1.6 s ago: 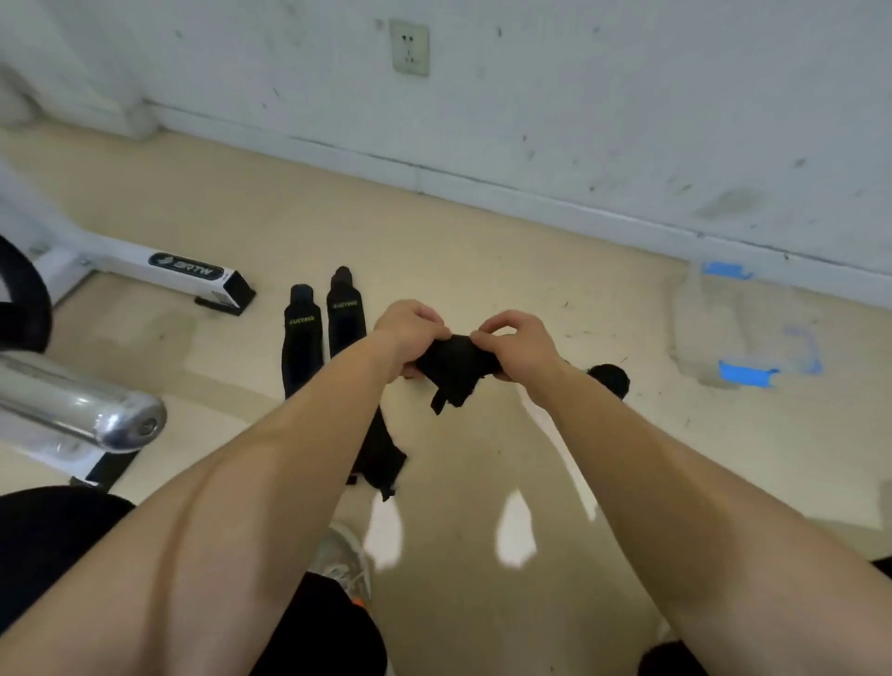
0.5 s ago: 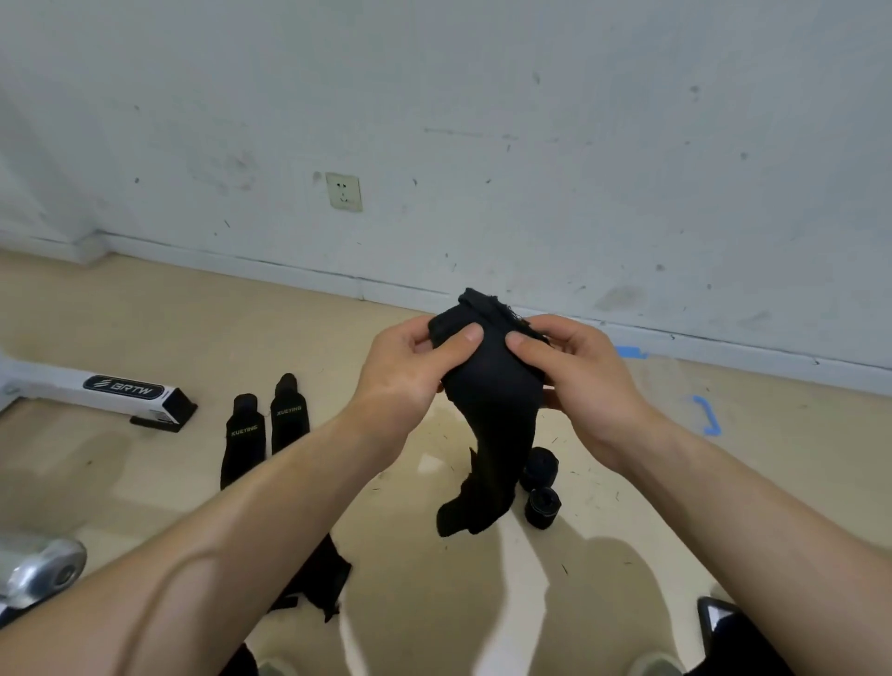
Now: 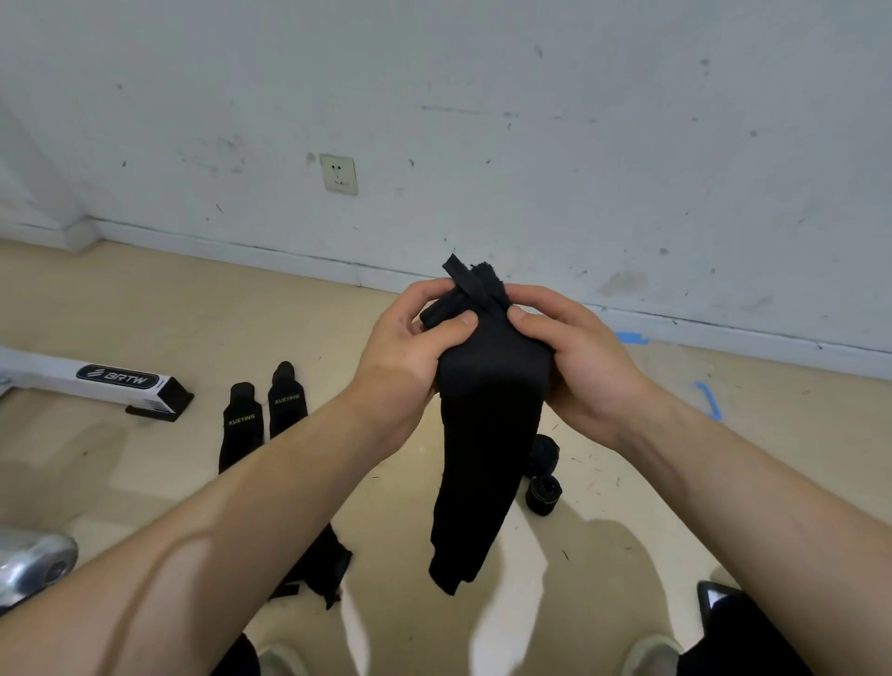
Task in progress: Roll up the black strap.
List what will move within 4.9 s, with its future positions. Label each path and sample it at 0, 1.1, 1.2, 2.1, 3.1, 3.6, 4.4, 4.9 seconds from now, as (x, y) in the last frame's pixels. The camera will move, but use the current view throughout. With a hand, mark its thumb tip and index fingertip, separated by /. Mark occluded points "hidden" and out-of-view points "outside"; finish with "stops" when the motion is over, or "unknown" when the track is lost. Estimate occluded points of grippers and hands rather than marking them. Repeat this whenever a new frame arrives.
black wrist wrap strap: (488, 411) (465, 424) (462, 426) (457, 440) (473, 443) (462, 423) (460, 407) (455, 447)
left hand: (471, 319)/(469, 287) (460, 346)/(473, 331) (471, 351)/(474, 333) (468, 350)/(469, 338) (467, 364)/(464, 345) (462, 367)/(472, 356) (461, 358)/(449, 334) (463, 362)/(456, 336)
right hand: (509, 314)/(490, 295) (477, 344)/(481, 322) (481, 341)/(485, 320) (478, 344)/(471, 338) (483, 365)/(487, 347) (479, 359)/(483, 336) (482, 346)/(471, 340) (487, 356)/(482, 337)

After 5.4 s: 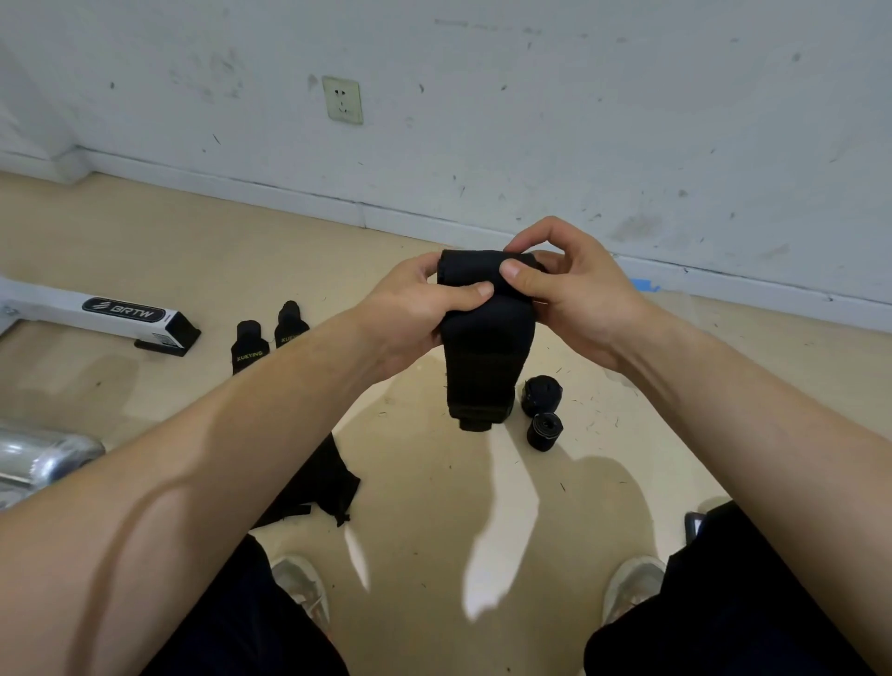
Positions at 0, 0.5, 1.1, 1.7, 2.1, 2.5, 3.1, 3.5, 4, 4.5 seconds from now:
black wrist wrap strap: (486, 332) (477, 348) (487, 343) (488, 332) (488, 332) (484, 352) (485, 341) (483, 331) (487, 334) (492, 319)
left hand: (489, 293)/(487, 271) (487, 266)/(482, 265) (493, 269)/(489, 267) (491, 274)/(474, 256) (495, 279)/(485, 257) (493, 266)/(485, 264) (491, 250)/(491, 270) (491, 270)/(478, 258) (490, 293)/(476, 269) (507, 289)/(485, 263)
right hand: (503, 270)/(510, 258) (503, 268)/(504, 251) (504, 269)/(502, 244) (509, 253)/(508, 243) (506, 267)/(515, 238) (504, 270)/(508, 254) (508, 264)/(507, 240) (514, 257)/(510, 248) (507, 262)/(501, 258) (513, 272)/(511, 243)

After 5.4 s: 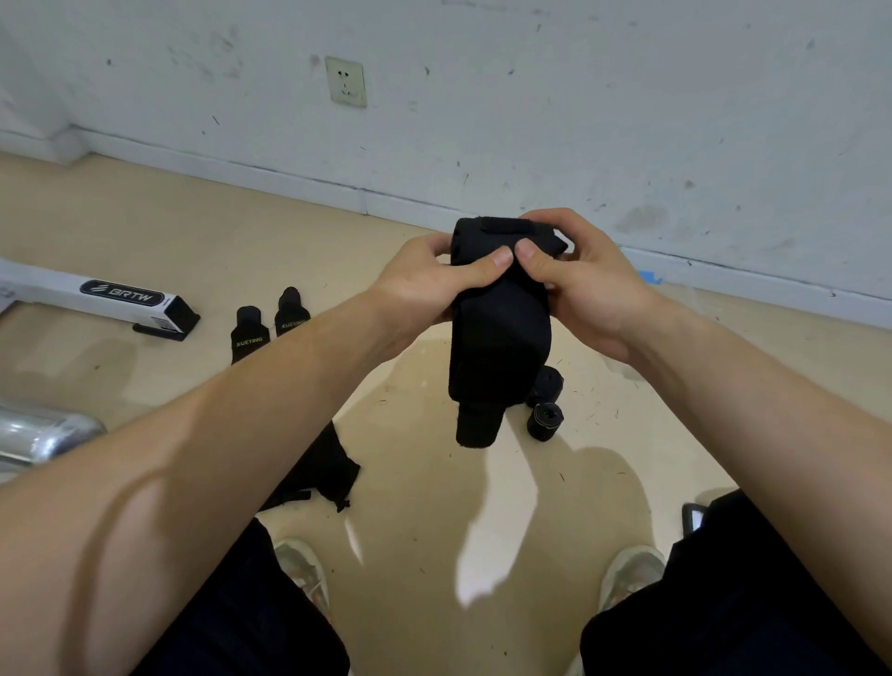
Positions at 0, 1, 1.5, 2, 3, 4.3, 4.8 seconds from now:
black wrist wrap strap: (499, 314) (501, 310) (500, 302) (504, 295) (514, 307) (498, 309) (463, 257)
left hand: (508, 255)/(493, 251) (499, 285)/(491, 266) (500, 258)/(495, 241) (514, 289)/(486, 274) (469, 299)/(491, 289) (495, 239)/(493, 274) (449, 206)/(452, 229)
right hand: (513, 249)/(512, 225) (511, 251)/(506, 230) (520, 241)/(511, 230) (523, 225)/(508, 236) (515, 270)/(529, 238) (495, 280)/(503, 243) (485, 290)/(489, 306)

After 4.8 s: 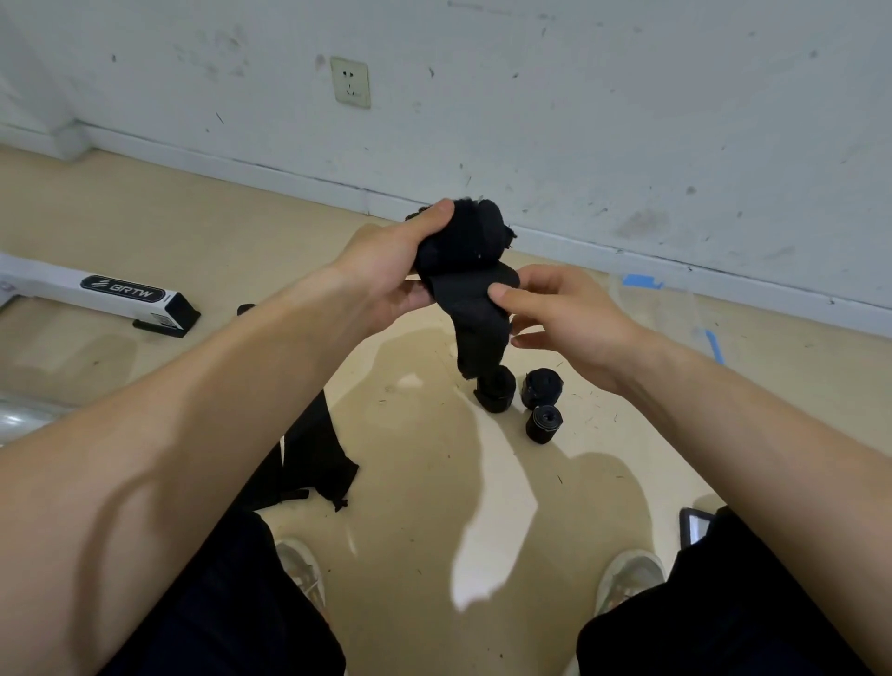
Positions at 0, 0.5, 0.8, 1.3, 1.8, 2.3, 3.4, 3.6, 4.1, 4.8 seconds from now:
black wrist wrap strap: (467, 258) (475, 262) (480, 272) (502, 289) (520, 285) (524, 300) (493, 267) (470, 254) (479, 258) (500, 265)
left hand: (453, 207)/(456, 230) (467, 220)/(459, 240) (478, 237)/(469, 245) (492, 263)/(514, 251) (525, 290)/(524, 256) (523, 317)/(531, 272) (484, 251)/(485, 241) (463, 233)/(466, 231) (479, 247)/(472, 235) (495, 254)/(486, 237)
right hand: (488, 291)/(491, 307) (514, 273)/(499, 272) (509, 290)/(506, 272) (515, 264)/(528, 256) (526, 248)/(540, 265) (527, 251)/(540, 259) (555, 252)/(540, 272) (510, 291)/(511, 286) (532, 298)/(504, 257) (516, 250)/(527, 249)

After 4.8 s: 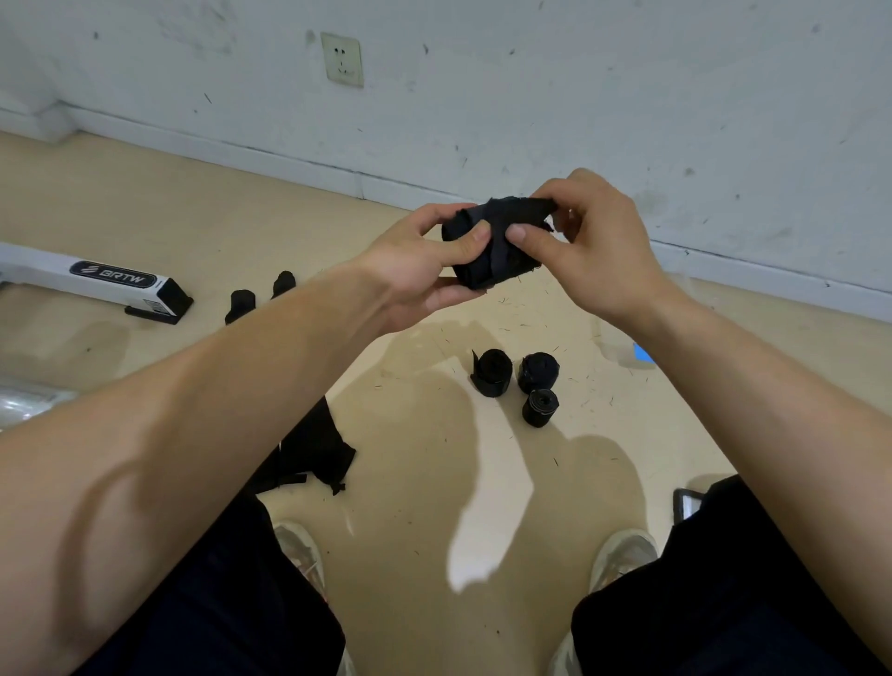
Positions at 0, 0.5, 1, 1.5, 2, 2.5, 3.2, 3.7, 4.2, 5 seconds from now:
black wrist wrap strap: (496, 243) (519, 264) (497, 277) (504, 324) (499, 373) (493, 407) (503, 408) stops
black wrist wrap strap with yellow logo: (318, 439) (318, 439) (318, 439) (318, 439) (318, 439) (318, 439) (318, 439) (318, 439) (318, 439) (299, 349)
left hand: (491, 232)/(482, 216) (519, 254)/(515, 244) (503, 229)/(485, 253) (510, 284)/(502, 309) (500, 336)/(493, 353) (483, 382)/(461, 395) (486, 406)/(495, 402) (425, 420)/(425, 421) (304, 439)/(281, 436) (330, 427)/(320, 442)
right hand: (512, 227)/(524, 226) (521, 218)/(533, 212) (510, 227)/(504, 234) (527, 290)/(509, 300) (519, 348)/(511, 362) (503, 395)/(498, 398) (495, 420)/(500, 415) (447, 437)/(448, 438) (349, 449)/(355, 431) (364, 444)/(362, 436)

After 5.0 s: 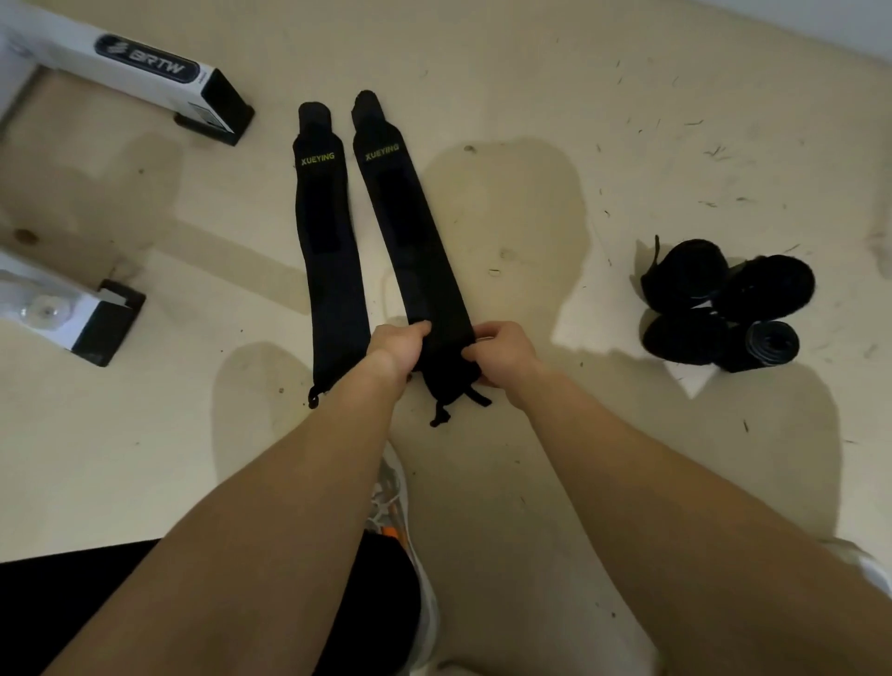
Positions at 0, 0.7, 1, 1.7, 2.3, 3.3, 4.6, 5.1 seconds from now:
black wrist wrap strap with yellow logo: (415, 251) (490, 288) (561, 185) hidden outside outside outside outside
left hand: (427, 323)/(411, 337) (475, 263)/(474, 256) (475, 113)/(553, 66) unknown
right hand: (470, 355)/(467, 339) (520, 288)/(524, 283) (733, 84)/(681, 92) unknown

